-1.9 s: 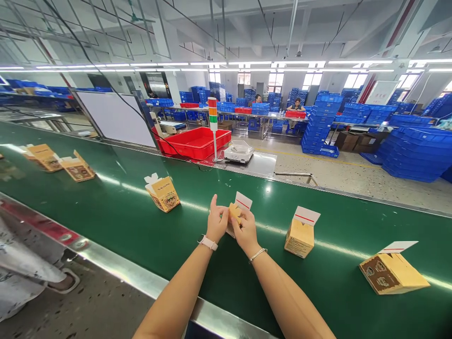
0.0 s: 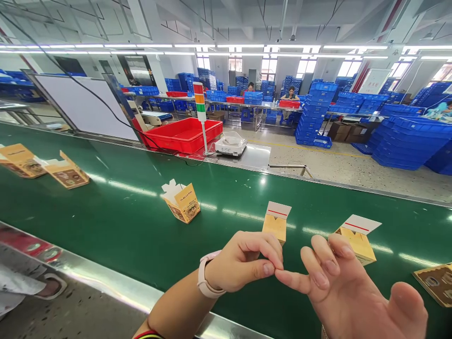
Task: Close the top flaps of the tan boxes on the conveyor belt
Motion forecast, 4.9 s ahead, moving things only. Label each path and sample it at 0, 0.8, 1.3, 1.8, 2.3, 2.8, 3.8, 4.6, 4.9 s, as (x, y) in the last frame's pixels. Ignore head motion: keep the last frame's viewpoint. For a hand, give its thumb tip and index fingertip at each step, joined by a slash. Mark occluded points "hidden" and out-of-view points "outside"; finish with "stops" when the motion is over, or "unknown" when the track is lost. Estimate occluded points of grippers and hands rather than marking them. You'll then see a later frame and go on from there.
left hand: (279, 270)/(279, 281) (280, 271)/(280, 287) (274, 280)/(276, 294) (283, 296)/(299, 313) (248, 260)/(244, 279) (271, 256)/(274, 260) (269, 264)/(272, 281) (264, 248)/(269, 256) (265, 236)/(268, 239)
right hand: (409, 289)/(353, 260) (430, 296)/(358, 261) (412, 285)/(348, 265) (394, 280)/(339, 279) outside/(405, 284) (397, 268)/(353, 266) (449, 312)/(356, 273) (354, 267)/(353, 273) (280, 243)/(297, 234)

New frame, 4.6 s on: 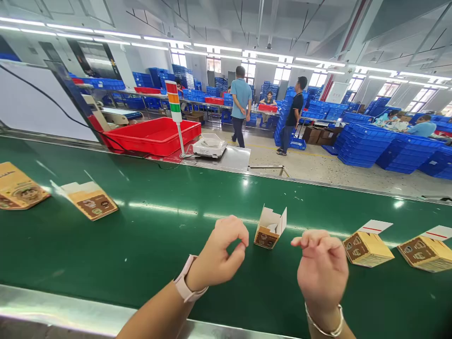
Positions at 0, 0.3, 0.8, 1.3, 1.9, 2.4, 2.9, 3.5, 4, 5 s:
tan cardboard box: (269, 230) (269, 230) (266, 249) (277, 250) (297, 256) stops
left hand: (241, 243)/(245, 250) (243, 232)/(245, 234) (249, 253)/(256, 239) (273, 241)/(270, 232) (269, 235)/(262, 240) (268, 253)/(273, 261) (269, 259)/(268, 268) (276, 270)/(274, 280) (276, 275)/(271, 284) (277, 274)/(267, 288)
right hand: (314, 248)/(314, 253) (259, 238)/(274, 228) (269, 260)/(269, 241) (279, 241)/(286, 237) (346, 257)/(348, 248) (367, 261)/(333, 249) (367, 260)/(329, 245) (372, 254)/(343, 255) (370, 255)/(338, 253) (371, 253)/(337, 252)

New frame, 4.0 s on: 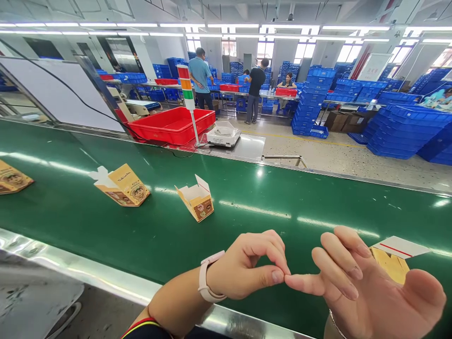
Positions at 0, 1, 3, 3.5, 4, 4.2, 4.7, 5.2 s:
tan cardboard box: (198, 202) (198, 202) (198, 202) (198, 202) (198, 202) (198, 202) (326, 240) (352, 250)
left hand: (290, 279)/(284, 287) (291, 279)/(279, 290) (265, 246)/(289, 260) (266, 246)/(293, 256) (268, 243)/(288, 246) (280, 224)/(285, 207) (310, 222)/(307, 222) (307, 233)/(308, 234)

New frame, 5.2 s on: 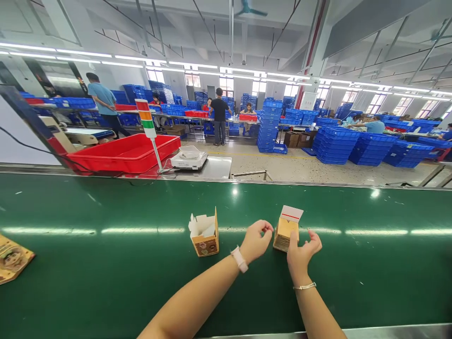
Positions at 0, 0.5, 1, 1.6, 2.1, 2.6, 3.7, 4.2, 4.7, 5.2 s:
tan cardboard box: (205, 235) (216, 231) (233, 230) (245, 235) (397, 236) stops
left hand: (270, 233)/(271, 234) (205, 213)/(208, 212) (234, 217)/(225, 199) (244, 220)/(245, 213) (229, 273)/(242, 261) (240, 280)/(250, 277) (245, 283)/(251, 280) unknown
right hand: (291, 232)/(304, 232) (211, 255)/(216, 232) (235, 228)/(241, 227) (254, 230)/(265, 224) (229, 259)/(240, 272) (228, 270)/(224, 281) (226, 267)/(217, 279) unknown

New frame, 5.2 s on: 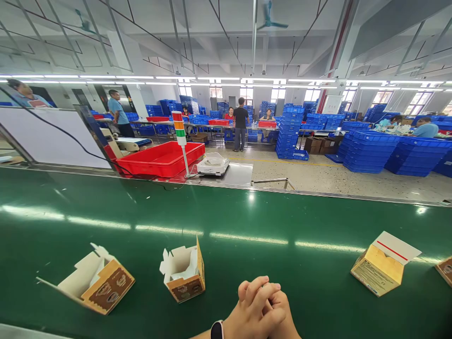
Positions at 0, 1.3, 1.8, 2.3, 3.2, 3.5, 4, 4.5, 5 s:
tan cardboard box: (184, 273) (184, 273) (184, 273) (184, 273) (302, 288) (311, 287) (326, 291) (348, 300) (391, 318)

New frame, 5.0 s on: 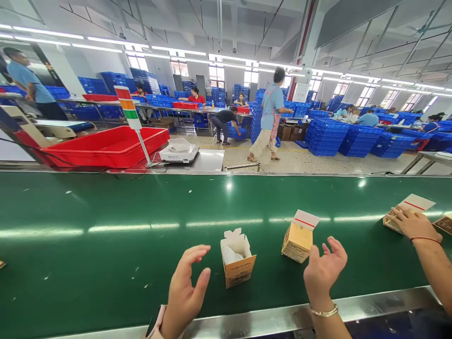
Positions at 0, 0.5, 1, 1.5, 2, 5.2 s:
tan cardboard box: (237, 260) (254, 255) (242, 246) (259, 255) (273, 251) (353, 249)
left hand: (208, 270)/(212, 258) (247, 266)/(252, 255) (228, 273)/(229, 258) (255, 268)/(255, 263) (267, 271)/(276, 259) (248, 270)/(258, 268)
right hand: (303, 242)/(315, 235) (251, 273)/(249, 253) (258, 268)/(270, 238) (267, 249)/(267, 252) (272, 249)/(280, 238) unknown

